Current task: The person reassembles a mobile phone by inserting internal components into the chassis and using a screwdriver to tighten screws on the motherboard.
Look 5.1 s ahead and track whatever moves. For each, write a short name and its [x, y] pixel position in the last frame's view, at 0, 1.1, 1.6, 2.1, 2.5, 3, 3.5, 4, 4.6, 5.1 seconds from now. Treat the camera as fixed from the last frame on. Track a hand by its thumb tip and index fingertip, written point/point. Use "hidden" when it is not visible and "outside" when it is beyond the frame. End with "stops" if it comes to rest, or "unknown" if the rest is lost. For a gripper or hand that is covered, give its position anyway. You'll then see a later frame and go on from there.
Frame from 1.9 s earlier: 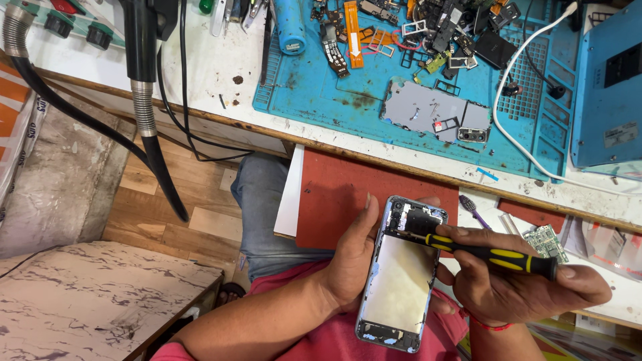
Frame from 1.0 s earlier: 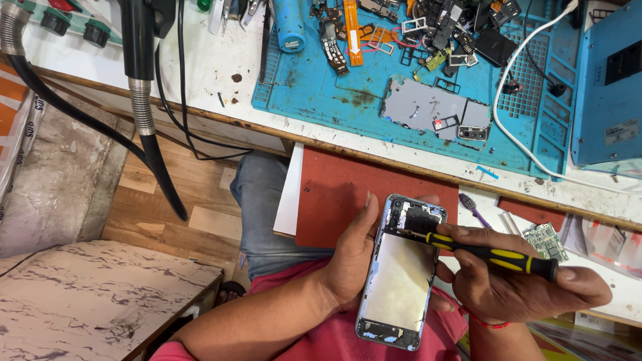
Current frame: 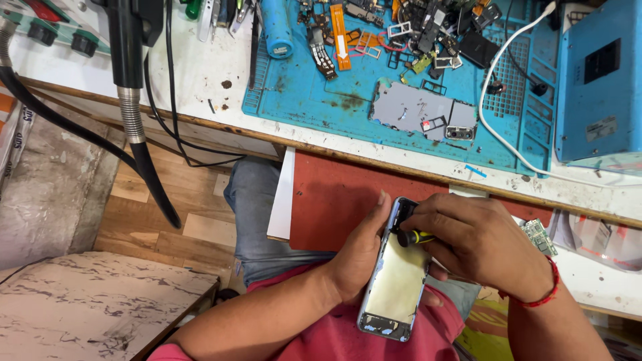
light blue smartphone with back cover removed: [396, 273] [387, 236] [388, 216] [388, 206] [378, 211] [379, 211] [380, 211] [389, 215] stops
black and yellow screwdriver: [414, 238] [513, 224] [478, 244] [436, 203] [420, 199] [425, 199] [431, 197] [484, 201] [463, 197] [460, 195]
left hand: [377, 192]/[439, 226] [405, 225]/[420, 220] [398, 205]/[410, 194] [397, 228]/[401, 183] [381, 231]/[375, 197] [382, 232]/[373, 196] [385, 233]/[377, 195] [393, 244]/[390, 202] stops
right hand: [424, 246]/[410, 227] [490, 217]/[495, 214] [471, 242]/[475, 236] [428, 207]/[434, 196] [415, 204]/[421, 191] [420, 203]/[420, 193] [421, 203]/[422, 194] [474, 197]/[489, 182] [435, 197]/[494, 198] [433, 196]/[484, 197]

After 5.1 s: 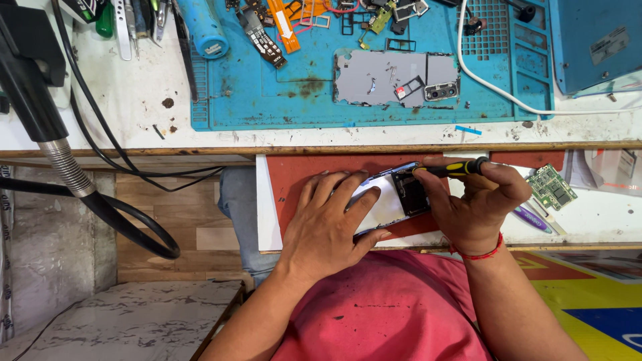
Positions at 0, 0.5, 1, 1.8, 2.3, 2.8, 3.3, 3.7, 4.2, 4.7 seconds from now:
black and yellow screwdriver: [449, 168] [438, 178] [429, 176] [414, 172] [544, 47] hidden hidden hidden hidden hidden
right hand: [422, 173]/[475, 169] [411, 183]/[440, 171] [409, 181]/[422, 163] [416, 185]/[412, 165] [517, 44]/[525, 12] [400, 69]/[394, 71] [396, 75]/[409, 62] [439, 191]/[443, 185] [422, 188]/[424, 184] [428, 196]/[425, 181]

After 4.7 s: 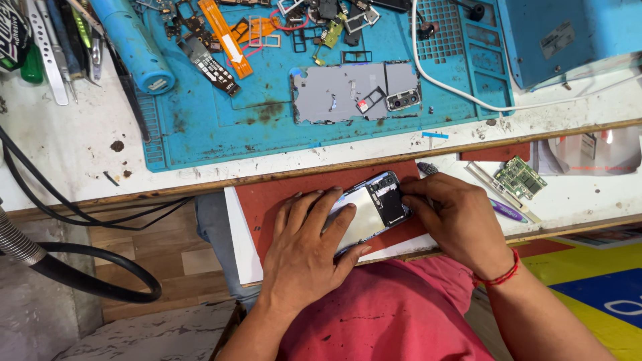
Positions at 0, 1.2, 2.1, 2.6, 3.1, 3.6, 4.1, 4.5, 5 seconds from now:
black and yellow screwdriver: hidden [468, 207] [467, 193] [460, 194] [462, 192] [463, 192] [459, 192] [447, 192] [419, 193]
right hand: [410, 201]/[405, 187] [453, 214]/[498, 195] [446, 194]/[504, 193] [439, 196]/[498, 195] [438, 194]/[496, 193] [441, 194]/[497, 194] [437, 192]/[493, 191] [414, 191]/[462, 197] [426, 199]/[434, 182]

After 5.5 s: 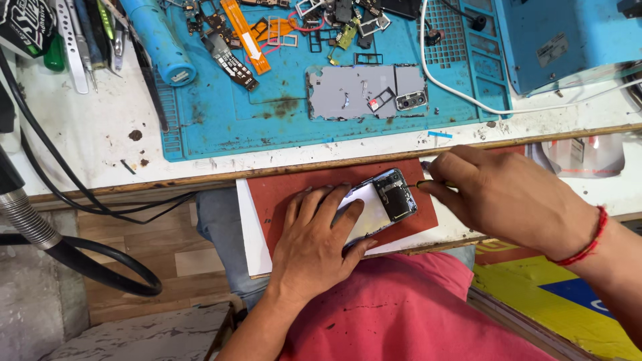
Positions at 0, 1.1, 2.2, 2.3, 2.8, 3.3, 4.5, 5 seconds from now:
black and yellow screwdriver: [427, 186] [437, 188] hidden hidden hidden hidden [492, 216] [491, 222]
left hand: [372, 244]/[358, 204] [374, 243]/[357, 206] [373, 244]/[357, 206] [374, 245]/[358, 206] [372, 241]/[356, 205] [377, 242]/[358, 205] [371, 224]/[364, 203] [369, 90]/[374, 76]
right hand: [434, 194]/[435, 173] [444, 197]/[439, 166] [338, 86]/[349, 87] [341, 86]/[355, 85] [439, 210]/[445, 204] [429, 216]/[432, 210] [476, 201]/[484, 202] [470, 211]/[478, 211]

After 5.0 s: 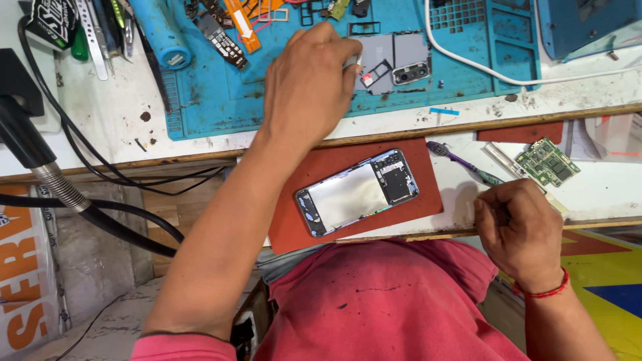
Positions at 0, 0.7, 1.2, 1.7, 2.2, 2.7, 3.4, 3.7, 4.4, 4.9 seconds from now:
light blue smartphone with back cover removed: [357, 193] [357, 193] [362, 187] [366, 193] [333, 212] [268, 206] [286, 217] [334, 192] [344, 198] [350, 205]
black and yellow screwdriver: [504, 214] [504, 213] [501, 215] [501, 219] [503, 218] [496, 224] [483, 232] [470, 254] [473, 197] [473, 211]
left hand: [354, 68]/[357, 53] [367, 57]/[370, 27] [377, 218]/[355, 161] [377, 215]/[358, 171] [326, 218]/[321, 195] [269, 222]/[245, 203] [285, 236]/[268, 213] [334, 205]/[322, 197] [328, 245]/[338, 223] [332, 218]/[343, 222]
right hand: [480, 199]/[489, 200] [480, 198]/[488, 199] [477, 201]/[487, 201] [478, 204]/[488, 205] [479, 205]/[492, 205] [437, 224]/[424, 222] [521, 189]/[508, 193] [467, 209]/[459, 212] [450, 192]/[451, 190] [448, 211]/[443, 210]

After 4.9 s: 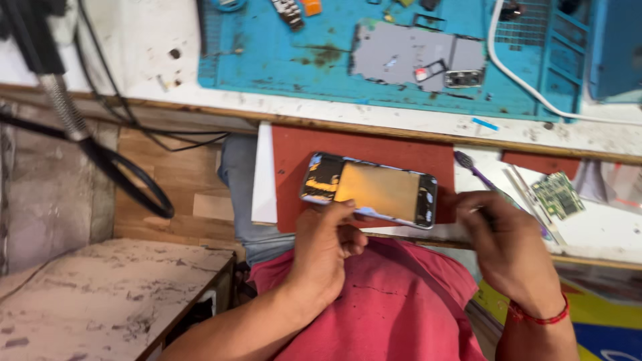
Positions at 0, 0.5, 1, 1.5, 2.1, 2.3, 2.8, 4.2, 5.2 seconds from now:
light blue smartphone with back cover removed: [368, 191] [357, 182] [368, 171] [375, 152] [375, 154] [377, 154] [381, 156] [381, 154] [382, 169]
black and yellow screwdriver: [485, 215] hidden hidden hidden hidden hidden hidden hidden [501, 218]
left hand: [345, 201]/[355, 208] [337, 197]/[346, 200] [377, 204]/[363, 196] [356, 160]/[357, 122] [355, 163]/[365, 145] [358, 171]/[364, 146] [342, 169]/[363, 145] [341, 172]/[366, 141] [350, 173]/[363, 161]
right hand: [461, 212]/[455, 211] [420, 217]/[419, 207] [417, 196]/[419, 188] [443, 181]/[444, 172] [439, 182]/[441, 171] [440, 182]/[444, 173] [416, 216]/[415, 209] [351, 245]/[361, 231] [477, 210]/[475, 210]

